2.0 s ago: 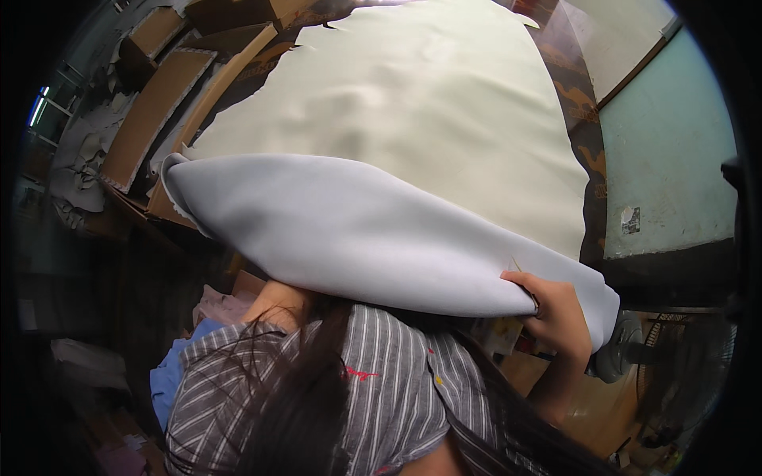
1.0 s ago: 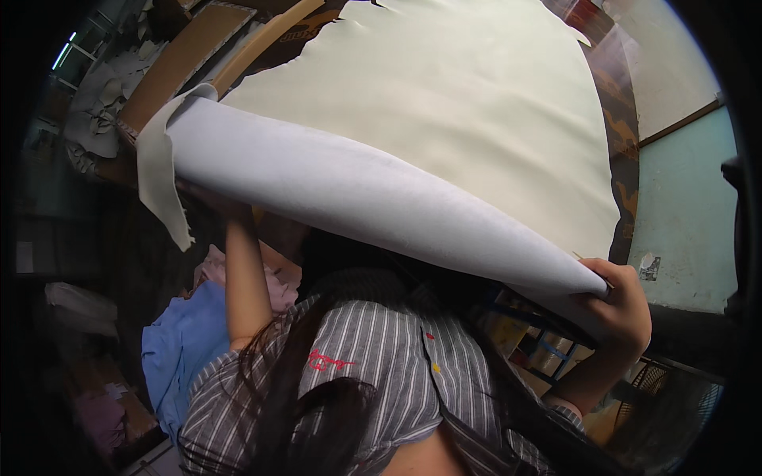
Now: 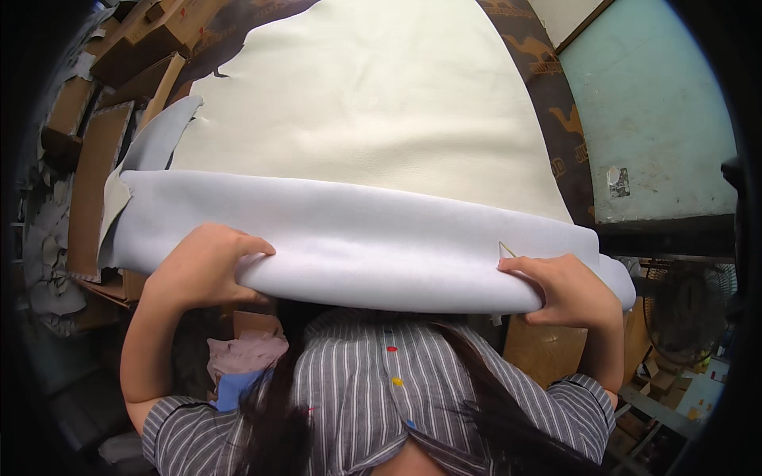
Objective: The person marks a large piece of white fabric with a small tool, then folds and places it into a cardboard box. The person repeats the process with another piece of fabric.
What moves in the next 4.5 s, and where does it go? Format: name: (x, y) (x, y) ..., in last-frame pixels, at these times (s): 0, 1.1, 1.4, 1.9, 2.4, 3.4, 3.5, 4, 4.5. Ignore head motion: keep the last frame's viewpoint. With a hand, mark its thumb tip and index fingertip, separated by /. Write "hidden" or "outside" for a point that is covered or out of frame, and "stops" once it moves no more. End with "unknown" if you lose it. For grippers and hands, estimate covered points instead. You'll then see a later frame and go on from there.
large white leather-like sheet: (369, 178) (335, 139) stops
thin marking tool: (508, 250) (260, 55) (298, 50) (428, 28) (412, 13) (386, 27) (387, 27) (397, 23) (403, 19)
left hand: (259, 276)/(276, 235) (469, 248)/(479, 227) (465, 249)/(472, 220) (477, 248)/(484, 203) (471, 249)/(474, 211) (474, 247)/(474, 211) (474, 247)/(474, 212) (473, 250)/(472, 216) (474, 251)/(470, 220)
right hand: (527, 304)/(507, 261) (250, 58)/(255, 67) (287, 54)/(293, 61) (414, 22)/(408, 37) (401, 9)/(398, 20) (376, 20)/(377, 39) (376, 21)/(377, 40) (386, 16)/(388, 36) (391, 12)/(389, 28)

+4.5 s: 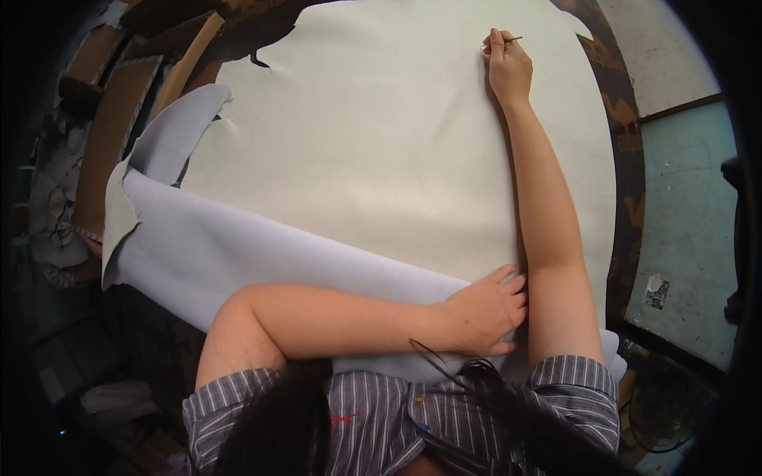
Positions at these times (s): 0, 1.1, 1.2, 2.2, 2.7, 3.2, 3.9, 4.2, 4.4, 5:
large white leather-like sheet: (393, 196) (393, 196) (393, 196) (450, 236) (489, 227) (509, 305) (471, 258) (459, 250) (464, 259) (500, 255)
thin marking tool: (502, 43) (369, 140) (371, 142) (524, 294) (563, 345) (628, 354) hidden hidden hidden hidden
left hand: (513, 347)/(518, 310) (521, 350)/(526, 314) (522, 351)/(528, 314) (400, 216)/(417, 187) (176, 261)/(189, 245) (134, 161)/(116, 135) (313, 105)/(325, 91) (303, 96)/(321, 88) (295, 96)/(322, 86) (319, 115)/(327, 94)
right hand: (491, 31)/(482, 47) (355, 134)/(356, 156) (359, 137)/(362, 160) (513, 389)/(542, 374) (541, 380)/(551, 360) (601, 383)/(604, 351) (532, 187)/(540, 164) (523, 156)/(536, 145) (553, 156)/(561, 149) (656, 183)/(672, 183)

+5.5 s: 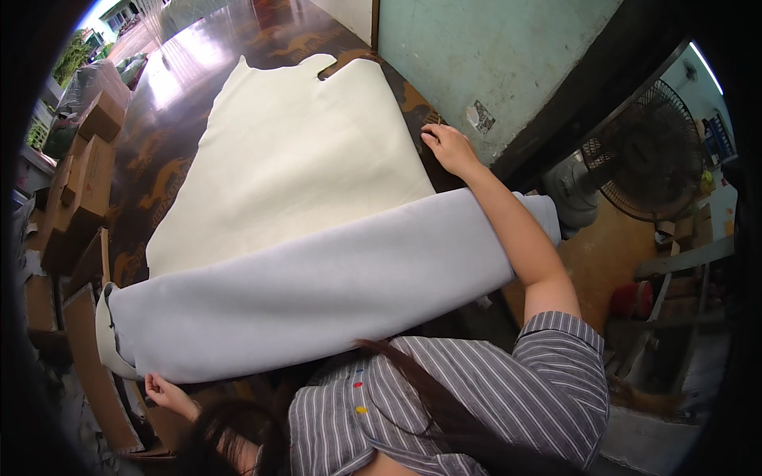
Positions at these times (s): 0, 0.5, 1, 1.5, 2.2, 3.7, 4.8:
large white leather-like sheet: (316, 232) (299, 251) (311, 224) (307, 219) (305, 168) (238, 205) (221, 213)
thin marking tool: (438, 124) (370, 118) (452, 72) (465, 245) (469, 161) (307, 182) hidden
left hand: (149, 375)/(146, 374) (162, 375)/(164, 373) (164, 373)/(169, 368) (162, 365)/(170, 360) (200, 251)/(192, 198) (213, 318)/(172, 308) (148, 320)/(134, 296)
right hand: (423, 137)/(425, 132) (339, 157)/(343, 133) (419, 97)/(432, 91) (445, 292)/(450, 254) (468, 208)/(458, 171) (327, 220)/(300, 205) (342, 208)/(333, 168)

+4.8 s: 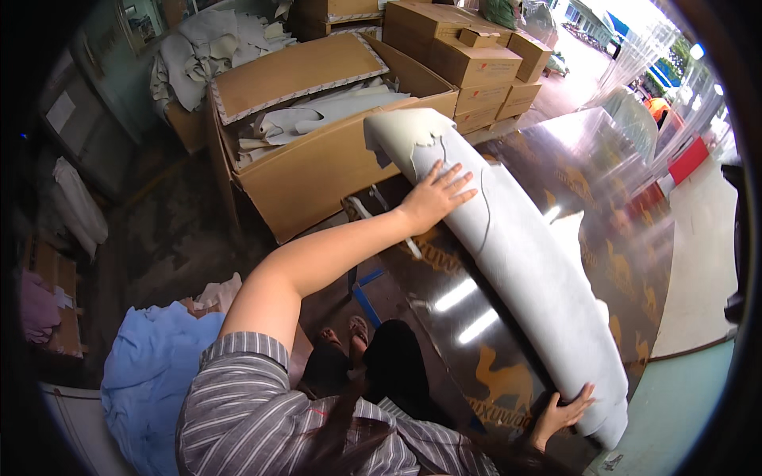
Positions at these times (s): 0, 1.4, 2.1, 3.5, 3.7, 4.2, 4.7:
large white leather-like sheet: (524, 262) (315, 69) (243, 120) stops
left hand: (450, 209)/(480, 197) (248, 72)/(253, 52) (202, 7)/(222, 3) unknown
right hand: (560, 397)/(590, 385) (440, 61)/(444, 40) (303, 138)/(300, 135) (234, 141)/(238, 137) (200, 113)/(205, 115) (166, 133)/(169, 134) (186, 82)/(188, 82)

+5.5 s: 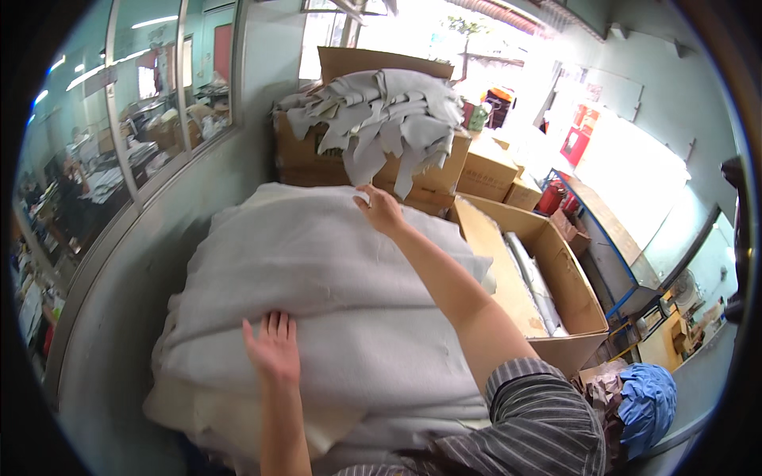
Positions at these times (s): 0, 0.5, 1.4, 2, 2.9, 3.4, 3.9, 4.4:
large white leather-like sheet: (316, 256) (319, 260) (418, 409) (550, 458) (617, 377) (613, 328) (596, 309) (598, 288)
thin marking tool: hidden hidden (546, 446) (613, 461) (661, 377) (655, 304) (620, 280) hidden
left hand: (238, 322)/(267, 312) (226, 332)/(269, 311) (412, 466)/(419, 456) (564, 430)/(555, 437) (632, 345)/(622, 354) (619, 304)/(615, 307) (606, 299)/(598, 300) (604, 280)/(597, 283)
right hand: (351, 200)/(356, 191) (328, 221)/(351, 201) (529, 474)/(535, 460) (605, 468)/(604, 464) (656, 377)/(655, 377) (652, 310)/(650, 308) (624, 288)/(618, 288) (615, 269)/(609, 271)

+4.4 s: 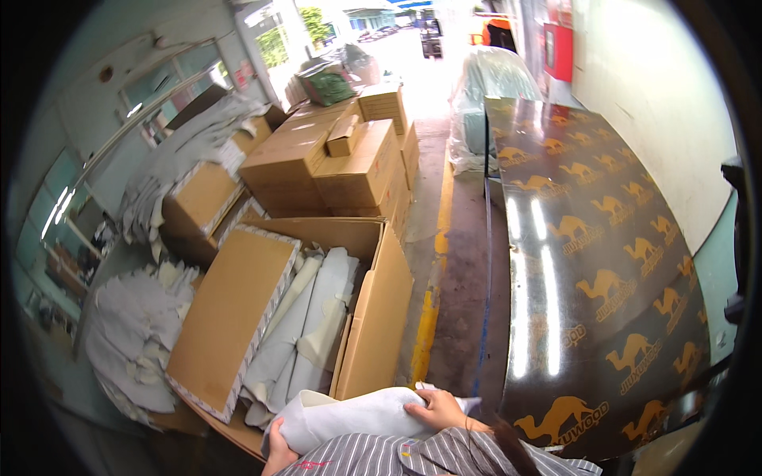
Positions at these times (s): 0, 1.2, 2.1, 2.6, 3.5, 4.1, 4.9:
large white leather-like sheet: (357, 419) (411, 159) (534, 110) (530, 117) (542, 121) (552, 133) (550, 130)
thin marking tool: hidden (446, 151) (499, 123) (522, 112) (547, 109) (585, 147) (534, 144)
left hand: (279, 416)/(296, 412) (368, 147)/(371, 156) (503, 94)/(508, 93) (528, 117)/(535, 116) (526, 119)/(534, 117) (524, 114)/(530, 112) (523, 111)/(526, 110)
right hand: (406, 407)/(410, 399) (439, 152)/(437, 157) (534, 121)/(545, 127) (512, 112)/(523, 111) (538, 117)/(541, 118) (576, 142)/(583, 154) (522, 146)/(537, 141)

